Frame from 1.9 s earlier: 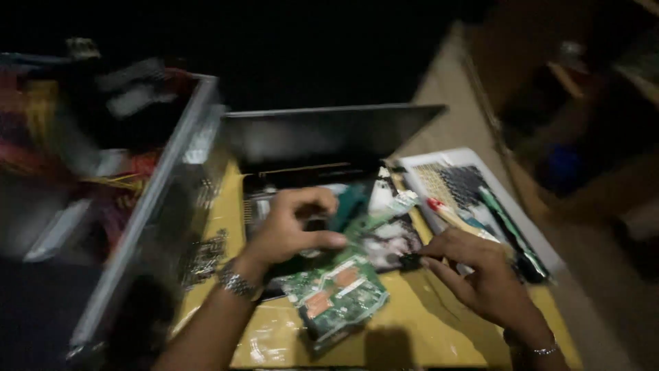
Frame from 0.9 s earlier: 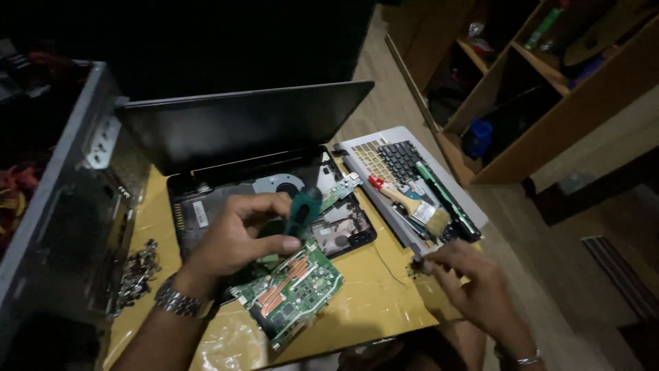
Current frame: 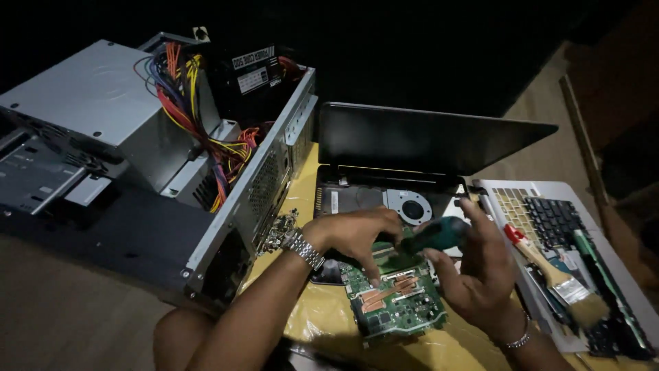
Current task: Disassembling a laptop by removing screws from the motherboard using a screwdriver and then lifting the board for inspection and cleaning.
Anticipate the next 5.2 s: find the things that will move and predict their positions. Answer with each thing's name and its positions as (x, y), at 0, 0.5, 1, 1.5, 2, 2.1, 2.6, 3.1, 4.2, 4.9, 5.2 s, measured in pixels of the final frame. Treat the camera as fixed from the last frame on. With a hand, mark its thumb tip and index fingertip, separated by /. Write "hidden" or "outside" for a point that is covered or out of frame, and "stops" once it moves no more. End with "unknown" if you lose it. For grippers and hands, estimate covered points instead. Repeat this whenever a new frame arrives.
green-handled screwdriver: (432, 237) (434, 257) (414, 272) (411, 268) (394, 261) (384, 258) (387, 274) (392, 265) (393, 269) (393, 269) (386, 268)
left hand: (377, 286)/(396, 254) (374, 286)/(403, 251) (375, 284)/(404, 249) (375, 285)/(404, 249) (374, 273)/(401, 243) (387, 274)/(402, 244) (388, 270)/(400, 249) (375, 273)/(404, 243) (372, 282)/(398, 262) stops
right hand: (427, 254)/(464, 204) (441, 275)/(474, 236) (412, 286)/(427, 256) (409, 284)/(436, 256) (371, 280)/(411, 250) (367, 282)/(399, 248) (374, 291)/(387, 257) (389, 278)/(391, 244) (390, 273)/(395, 251) (393, 282)/(393, 254) (386, 287)/(388, 251)

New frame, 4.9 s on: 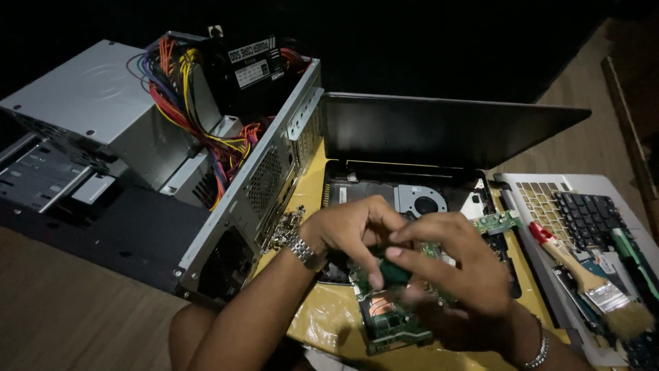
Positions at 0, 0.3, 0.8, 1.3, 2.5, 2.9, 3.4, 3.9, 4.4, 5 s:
green-handled screwdriver: (393, 272) (386, 270) (390, 264) (392, 263) (387, 272) (387, 274) (382, 272) (382, 278) (381, 279) (382, 285)
left hand: (375, 287)/(398, 264) (370, 290)/(401, 266) (380, 283)/(405, 265) (375, 268)/(392, 261) (374, 284)/(394, 265) (373, 277)/(380, 263) (366, 287)/(399, 269) (365, 294)/(400, 271) (363, 285)/(375, 260) (365, 290)/(393, 272)
right hand: (393, 287)/(392, 256) (386, 292)/(387, 252) (407, 277)/(390, 251) (392, 277)/(392, 249) (392, 282)/(387, 251) (401, 282)/(388, 260) (388, 284)/(391, 266) (371, 303)/(383, 274) (385, 290)/(382, 264) (368, 314)/(377, 265)

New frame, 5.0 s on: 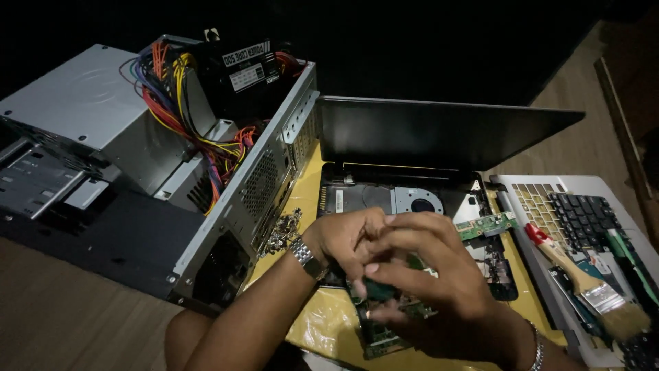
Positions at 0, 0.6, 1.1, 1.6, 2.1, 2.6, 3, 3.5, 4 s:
green-handled screwdriver: (379, 289) (383, 294) (388, 259) (373, 223) (367, 210) (348, 199) (343, 197) (364, 193) (400, 220)
tiny screw: hidden hidden hidden hidden hidden (377, 296) (377, 290) (444, 266) outside
left hand: (361, 294)/(390, 274) (373, 287)/(398, 276) (373, 289)/(403, 265) (389, 271)/(377, 249) (397, 237)/(375, 232) (383, 219)/(367, 218) (378, 213)/(363, 216) (388, 216)/(370, 218) (407, 240)/(381, 238)
right hand: (364, 317)/(373, 269) (361, 314)/(373, 278) (421, 255)/(415, 209) (429, 239)/(434, 224) (413, 253)/(412, 254) (374, 304)/(380, 280) (375, 296)/(378, 291) (442, 271)/(441, 278) outside

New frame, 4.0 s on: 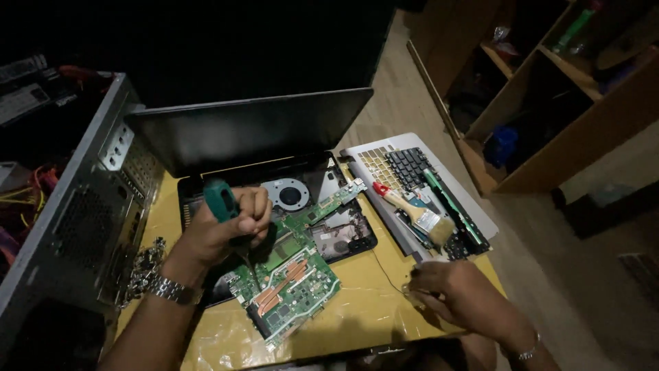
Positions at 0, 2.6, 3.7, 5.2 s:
green-handled screwdriver: (223, 206) (469, 245) (467, 252) (467, 252)
copper heatsink: (281, 285) (281, 285) (281, 285) (302, 248)
right hand: (411, 293)/(407, 292) (466, 258)/(475, 248) (353, 279)/(345, 260) (318, 241)/(317, 240)

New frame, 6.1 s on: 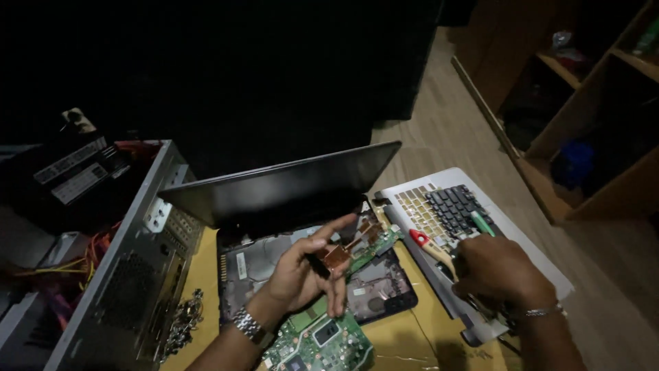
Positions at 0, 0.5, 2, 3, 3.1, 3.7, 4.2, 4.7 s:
wooden paintbrush with red tip: (449, 262) (480, 239) (430, 266) (437, 273) (411, 307) (422, 304) (441, 277) (404, 323)
copper heatsink: (344, 250) (342, 255) (349, 278) (350, 289) (343, 292) (342, 293) (351, 287) (348, 288)
left hand: (327, 244)/(356, 217) (322, 257)/(350, 216) (331, 293)/(356, 225) (335, 302)/(367, 236) (333, 300)/(366, 237) (335, 299)/(371, 240) (337, 294)/(370, 241) (339, 300)/(371, 239)
right hand: (459, 293)/(467, 280) (433, 258)/(444, 249) (386, 264)/(384, 249) (386, 266)/(380, 252) (371, 306)/(361, 283) (372, 300)/(362, 286) (399, 254)/(398, 243) (399, 305)/(373, 284)

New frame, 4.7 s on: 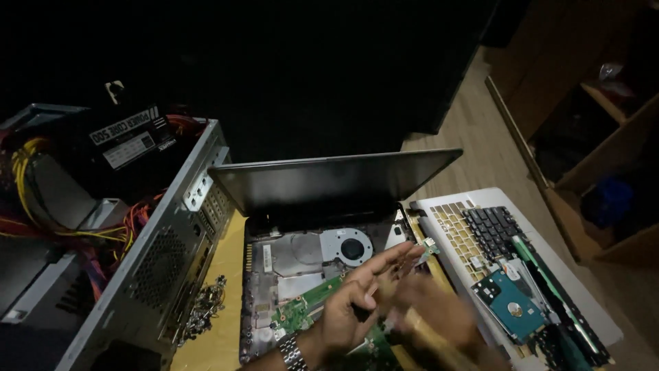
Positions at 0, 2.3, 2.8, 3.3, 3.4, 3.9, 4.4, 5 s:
wooden paintbrush with red tip: (432, 338) (423, 339) (469, 310) (501, 292) (506, 282) (474, 259) (462, 268) (459, 327)
copper heatsink: (379, 292) (383, 282) (382, 293) (386, 295) (386, 291) (406, 272) (407, 280) (389, 269)
left hand: (373, 303)/(410, 244) (369, 301)/(412, 250) (371, 298)/(411, 251) (365, 298)/(416, 252) (362, 296)/(415, 250) (404, 301)/(406, 235) (405, 320)/(418, 248) (387, 320)/(397, 239)
right hand: (429, 319)/(402, 292) (399, 321)/(384, 293) (428, 287)/(412, 274) (454, 251)/(457, 243) (452, 258)/(446, 251) (434, 251)/(435, 266) (426, 264)/(418, 277) (393, 310)/(390, 285)

